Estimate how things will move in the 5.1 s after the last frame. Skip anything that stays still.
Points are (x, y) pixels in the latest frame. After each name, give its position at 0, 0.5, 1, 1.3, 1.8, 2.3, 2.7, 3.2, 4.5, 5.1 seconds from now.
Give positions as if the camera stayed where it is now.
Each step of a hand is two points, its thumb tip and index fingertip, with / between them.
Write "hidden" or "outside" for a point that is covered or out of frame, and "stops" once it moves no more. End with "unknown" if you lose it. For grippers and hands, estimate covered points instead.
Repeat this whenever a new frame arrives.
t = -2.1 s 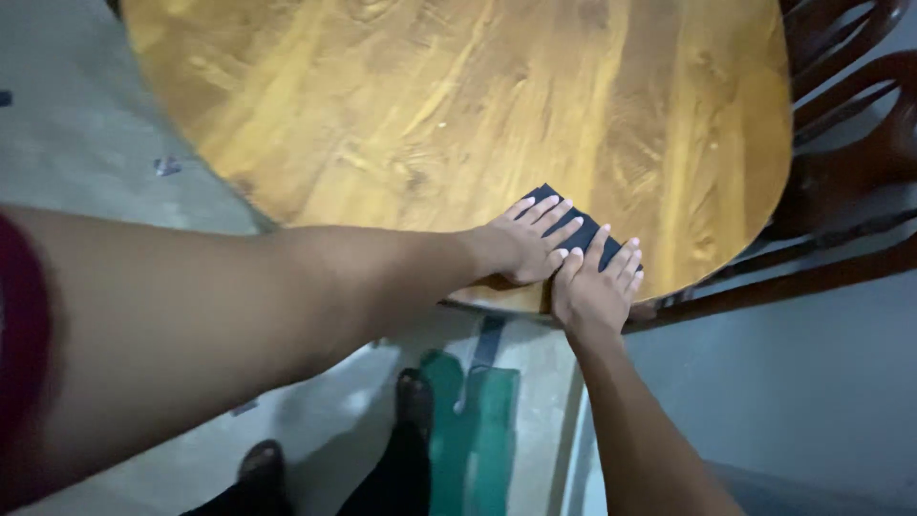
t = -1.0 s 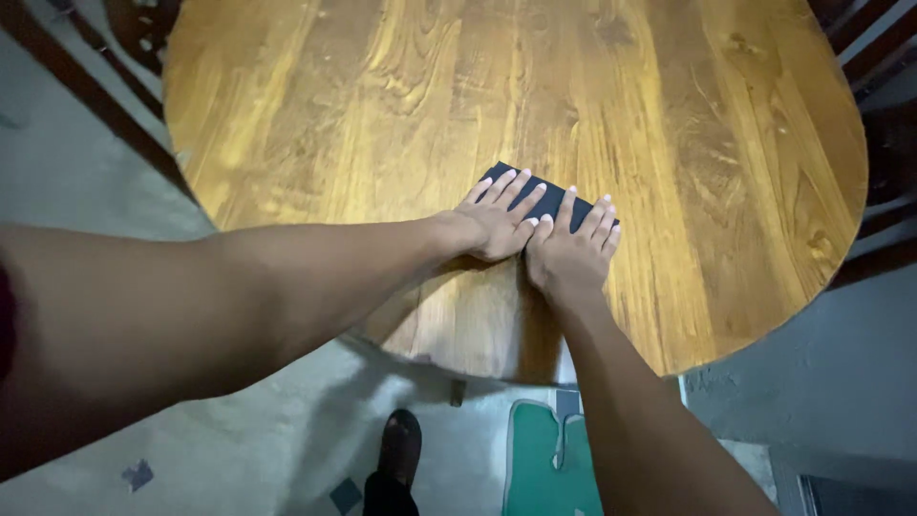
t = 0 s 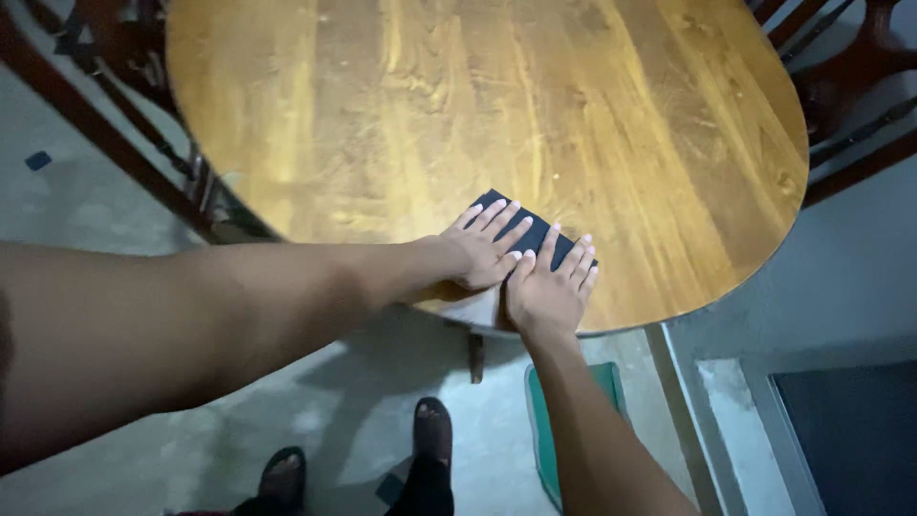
dark folded cloth: (529, 238) (441, 279) (463, 192) (477, 148) (383, 157) (255, 174) (286, 152) (422, 67) (324, 148) (551, 125)
left hand: (518, 255)/(524, 218) (419, 302)/(439, 258) (450, 210)/(466, 179) (465, 162)/(480, 138) (363, 170)/(390, 144) (216, 181)/(261, 155) (260, 162)/(301, 141) (406, 77)/(432, 63) (308, 151)/(351, 138) (537, 126)/(560, 118)
right hand: (525, 256)/(558, 228) (429, 296)/(472, 266) (452, 210)/(490, 186) (467, 163)/(504, 144) (372, 172)/(416, 153) (247, 191)/(297, 176) (269, 162)/(319, 151) (407, 72)/(445, 64) (292, 147)/(337, 139) (532, 137)/(568, 122)

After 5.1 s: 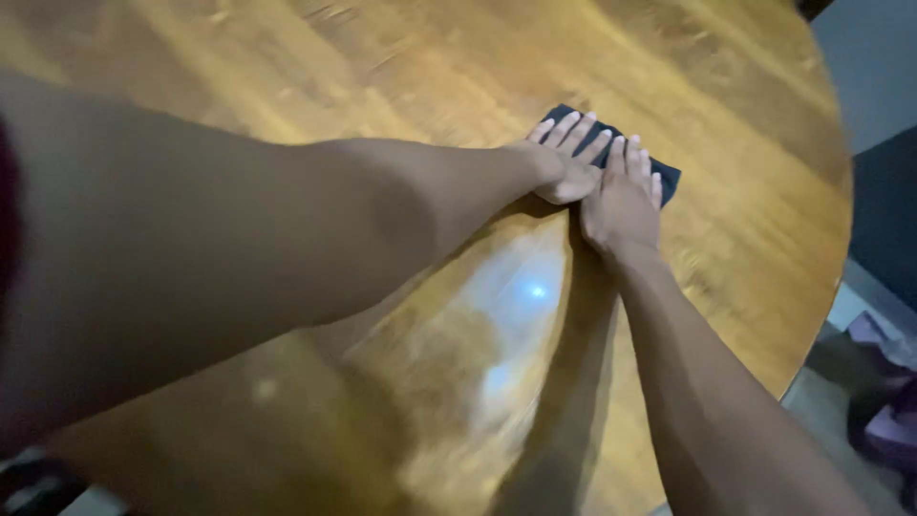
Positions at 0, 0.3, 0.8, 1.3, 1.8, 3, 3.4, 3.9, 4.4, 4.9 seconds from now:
dark folded cloth: (609, 155) (636, 103) (593, 222) (543, 430) (705, 303) (530, 286) (298, 331) (148, 267) (23, 163) outside
left hand: (606, 171)/(604, 135) (631, 114)/(631, 81) (573, 235)/(588, 192) (518, 452)/(548, 387) (698, 318)/(703, 272) (514, 312)/(522, 257) (290, 365)/(283, 302) (150, 295)/(120, 253) (20, 181)/outside outside
right hand: (597, 181)/(623, 138) (623, 125)/(652, 88) (567, 246)/(609, 211) (511, 457)/(570, 425) (677, 326)/(728, 293) (513, 319)/(542, 269) (297, 373)/(298, 306) (161, 297)/(139, 239) (37, 199)/(10, 136) outside

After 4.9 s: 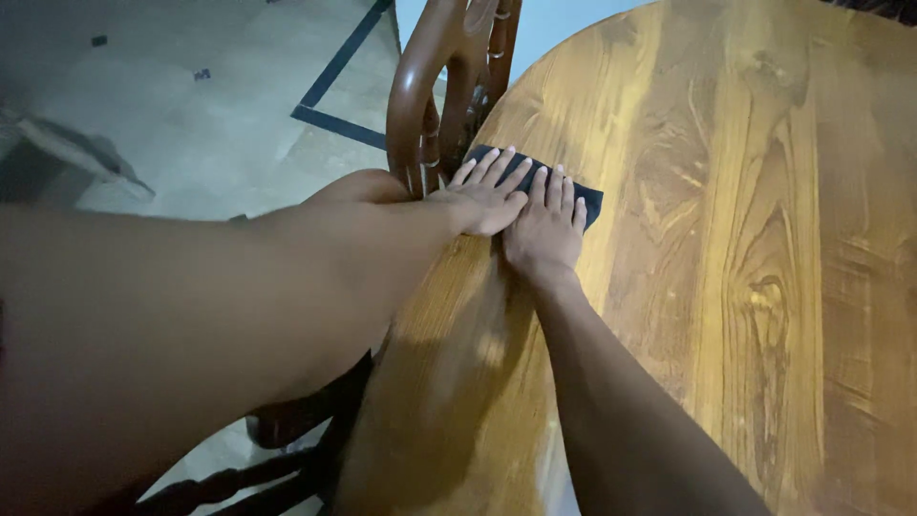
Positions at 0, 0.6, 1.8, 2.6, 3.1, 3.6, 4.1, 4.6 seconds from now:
dark folded cloth: (532, 188) (489, 263) outside (572, 331) (639, 263) (655, 251) (578, 296) (618, 356)
left hand: (522, 195)/(525, 159) (478, 278)/(470, 231) outside/(401, 504) (561, 357)/(578, 308) (628, 278)/(652, 242) (645, 255)/(674, 229) (545, 294)/(601, 283) (584, 358)/(647, 350)
right hand: (515, 209)/(547, 169) (472, 298)/(500, 245) outside (548, 365)/(596, 326) (617, 286)/(664, 261) (623, 274)/(680, 261) (529, 306)/(590, 308) (571, 356)/(636, 368)

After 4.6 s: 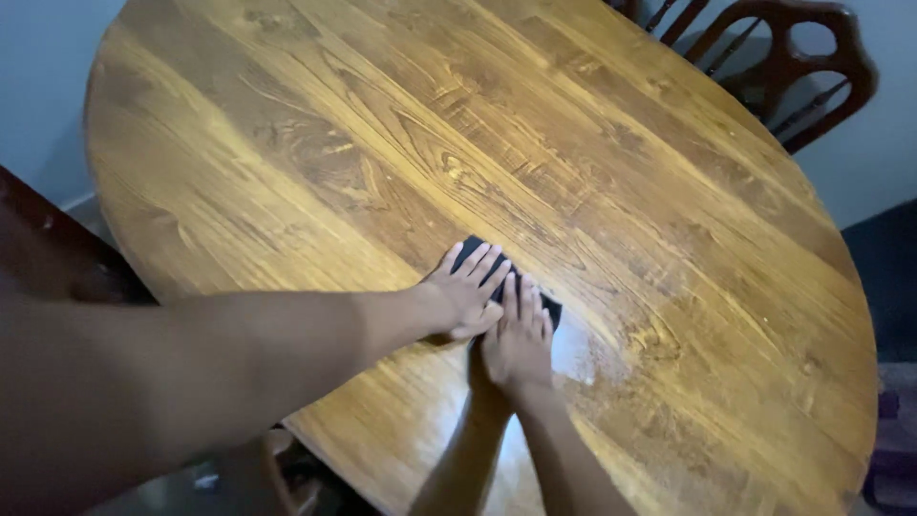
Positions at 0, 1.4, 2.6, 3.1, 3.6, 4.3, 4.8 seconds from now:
dark folded cloth: (504, 285) (575, 366) (679, 214) (677, 235) (609, 326) (606, 296) (651, 210)
left hand: (500, 311)/(504, 262) (566, 393)/(574, 339) (682, 220)/(678, 195) (675, 245)/(674, 214) (601, 346)/(605, 302) (597, 312)/(607, 277) (649, 216)/(650, 193)
right hand: (490, 319)/(517, 278) (555, 411)/(587, 365) (673, 230)/(687, 204) (664, 251)/(685, 229) (593, 355)/(622, 321) (585, 322)/(618, 291) (638, 222)/(661, 206)

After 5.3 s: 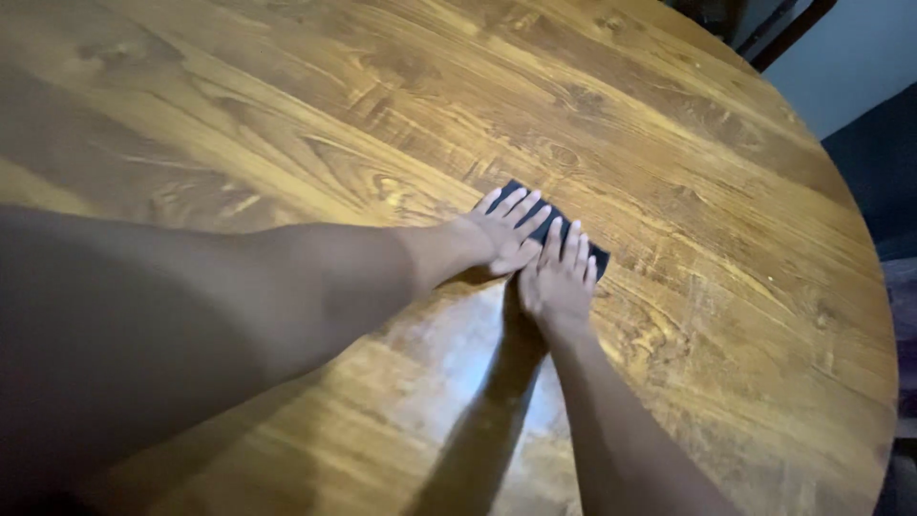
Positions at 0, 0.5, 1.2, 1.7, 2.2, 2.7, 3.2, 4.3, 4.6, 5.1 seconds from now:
dark folded cloth: (549, 231) (376, 327) (135, 287) (81, 353) (152, 492) outside outside outside outside (508, 472)
left hand: (538, 244)/(544, 207) (351, 349)/(382, 300) (104, 342)/(141, 279) (91, 368)/(136, 338) outside/(215, 475) outside outside/(375, 482) outside outside (491, 449)/(489, 439)
right hand: (532, 258)/(561, 221) (360, 363)/(394, 315) (115, 318)/(127, 254) (41, 403)/(64, 352) outside outside outside outside outside outside/(518, 448)

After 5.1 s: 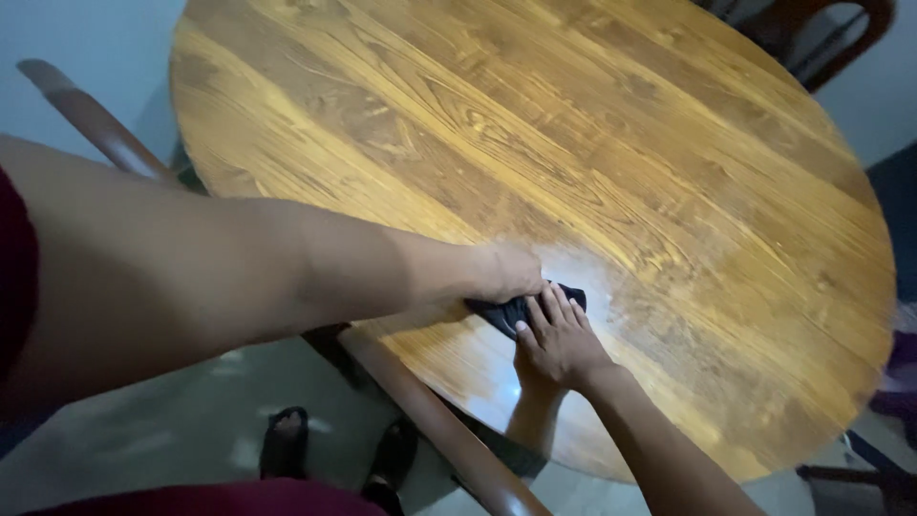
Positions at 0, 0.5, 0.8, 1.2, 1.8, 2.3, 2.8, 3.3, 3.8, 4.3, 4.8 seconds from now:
dark folded cloth: (524, 308) (406, 213) (330, 187) (254, 125) (282, 67) (326, 60) (358, 37) (331, 51) (514, 141) (563, 161) (409, 126)
left hand: (515, 292)/(514, 290) (384, 191)/(412, 192) (301, 167)/(337, 168) (210, 117)/(246, 114) (275, 49)/(286, 54) (327, 45)/(338, 46) (353, 33)/(379, 30) (306, 48)/(353, 57) (504, 143)/(538, 148) (554, 161)/(586, 160) (383, 125)/(429, 133)
right hand: (524, 328)/(534, 295) (408, 232)/(420, 197) (326, 199)/(342, 167) (245, 136)/(258, 102) (260, 72)/(293, 58) (301, 48)/(339, 47) (336, 60)/(378, 59) (308, 61)/(344, 59) (490, 144)/(534, 148) (539, 160)/(585, 169) (384, 133)/(422, 136)

